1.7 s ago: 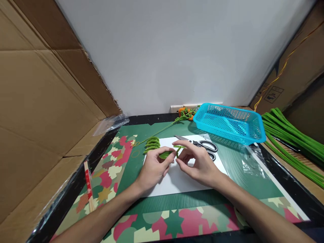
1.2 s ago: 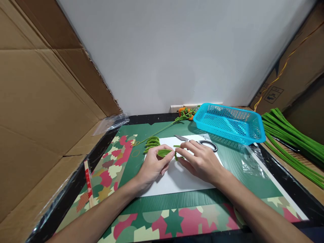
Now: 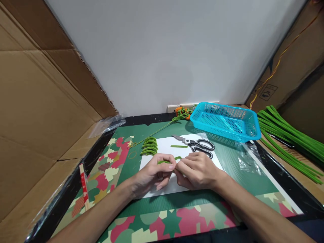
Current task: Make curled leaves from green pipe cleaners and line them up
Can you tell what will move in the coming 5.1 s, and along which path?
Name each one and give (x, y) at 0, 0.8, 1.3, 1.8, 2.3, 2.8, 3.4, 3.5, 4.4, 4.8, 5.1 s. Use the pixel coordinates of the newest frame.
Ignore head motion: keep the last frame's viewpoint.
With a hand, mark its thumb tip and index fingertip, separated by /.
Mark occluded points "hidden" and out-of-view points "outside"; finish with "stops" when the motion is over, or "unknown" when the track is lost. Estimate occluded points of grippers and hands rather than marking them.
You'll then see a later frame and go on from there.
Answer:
left hand: (177, 166)/(173, 171) (174, 158)/(174, 158) (177, 161)/(177, 166) (176, 163)/(178, 164) (178, 159)/(174, 165) (176, 156)/(175, 160) (175, 161)/(176, 163) (173, 164)/(178, 165) (174, 169)/(179, 172) (178, 159)/(177, 168) (177, 162)/(180, 165)
right hand: (178, 169)/(177, 172) (174, 155)/(184, 165) (179, 164)/(178, 170) (176, 161)/(186, 170) (179, 162)/(181, 170) (177, 159)/(183, 168) (177, 158)/(187, 164) (177, 158)/(186, 165) (179, 163)/(184, 168) (179, 159)/(179, 166) (177, 158)/(181, 166)

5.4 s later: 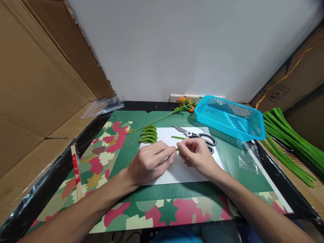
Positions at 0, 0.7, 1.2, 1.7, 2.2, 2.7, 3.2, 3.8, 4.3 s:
green pipe cleaner leaf: (164, 154) (165, 151) (164, 150) (175, 143) (177, 147) (179, 146) (177, 149) (176, 145) (177, 148)
left hand: (173, 155)/(177, 155) (179, 152)/(178, 157) (177, 150)/(177, 155) (180, 147)/(177, 154) (184, 153)/(181, 168) (183, 151)/(181, 166) (186, 156)/(179, 170) (181, 153)/(179, 170) (179, 153)/(172, 168)
right hand: (174, 145)/(183, 158) (177, 145)/(183, 159) (175, 146)/(183, 162) (185, 135)/(190, 149) (181, 139)/(183, 152) (180, 135)/(175, 145) (177, 142)/(170, 146) (174, 145)/(170, 139) (176, 144)/(176, 141)

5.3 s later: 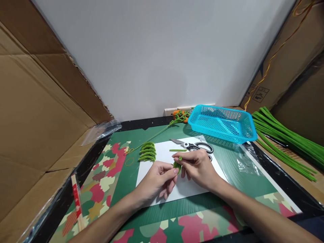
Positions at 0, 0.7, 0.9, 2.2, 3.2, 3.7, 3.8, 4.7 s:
green pipe cleaner leaf: (178, 164) (178, 157) (176, 156) (177, 162) (169, 158) (173, 155) (173, 155) (172, 165)
left hand: (181, 167)/(176, 183) (181, 165)/(179, 175) (180, 164)/(177, 174) (181, 166)/(177, 177) (169, 161)/(171, 159) (166, 161)/(172, 155) (167, 161)/(173, 155) (171, 167)/(174, 166)
right hand: (176, 160)/(174, 169) (176, 162)/(172, 154) (175, 160)/(171, 151) (183, 159)/(169, 156) (181, 157)/(171, 155) (181, 156)/(172, 155) (181, 155)/(173, 154) (179, 165)/(169, 158)

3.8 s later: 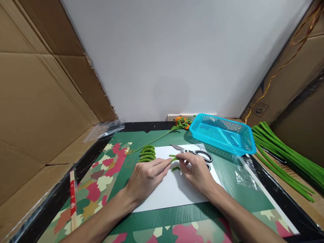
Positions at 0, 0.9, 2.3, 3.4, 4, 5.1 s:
green pipe cleaner leaf: (173, 161) (172, 170) (168, 171) (167, 167) (157, 167) (144, 168)
left hand: (167, 166)/(173, 161) (170, 173)/(173, 171) (172, 170)/(170, 175) (172, 168)/(171, 174) (157, 166)/(160, 167) (143, 169)/(141, 168)
right hand: (181, 162)/(173, 159) (178, 171)/(169, 163) (178, 171)/(174, 173) (178, 169)/(172, 170) (171, 172)/(169, 170) (172, 174)/(172, 179)

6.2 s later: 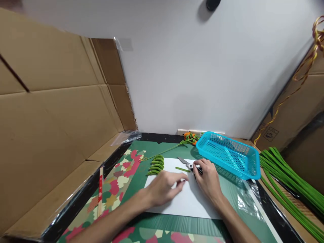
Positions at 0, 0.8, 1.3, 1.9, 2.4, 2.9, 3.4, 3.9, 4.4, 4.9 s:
short green pipe cleaner piece: (183, 169) (180, 172) (184, 169) (188, 165) (189, 169) (189, 173) (189, 171) (188, 168) (187, 170) (188, 172)
right hand: (193, 165)/(192, 167) (186, 169)/(184, 173) unknown

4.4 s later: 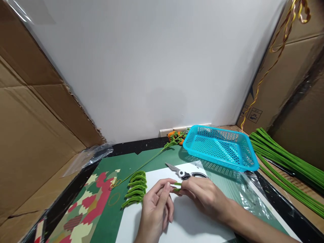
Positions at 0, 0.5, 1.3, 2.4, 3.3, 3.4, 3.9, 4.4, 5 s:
left hand: (173, 183)/(175, 184) (177, 186)/(177, 202) (176, 186)/(176, 202) (177, 188)/(180, 196) (178, 190)/(179, 200) (178, 187)/(177, 197) (177, 185)/(177, 200) (175, 186)/(176, 202) (182, 192)/(181, 199)
right hand: (184, 190)/(181, 196) (187, 193)/(184, 201) (180, 194)/(182, 193) (183, 190)/(181, 192) (186, 192)/(174, 189) (184, 191)/(176, 188) (182, 193)/(180, 191) (184, 192)/(181, 193) (185, 187)/(185, 192)

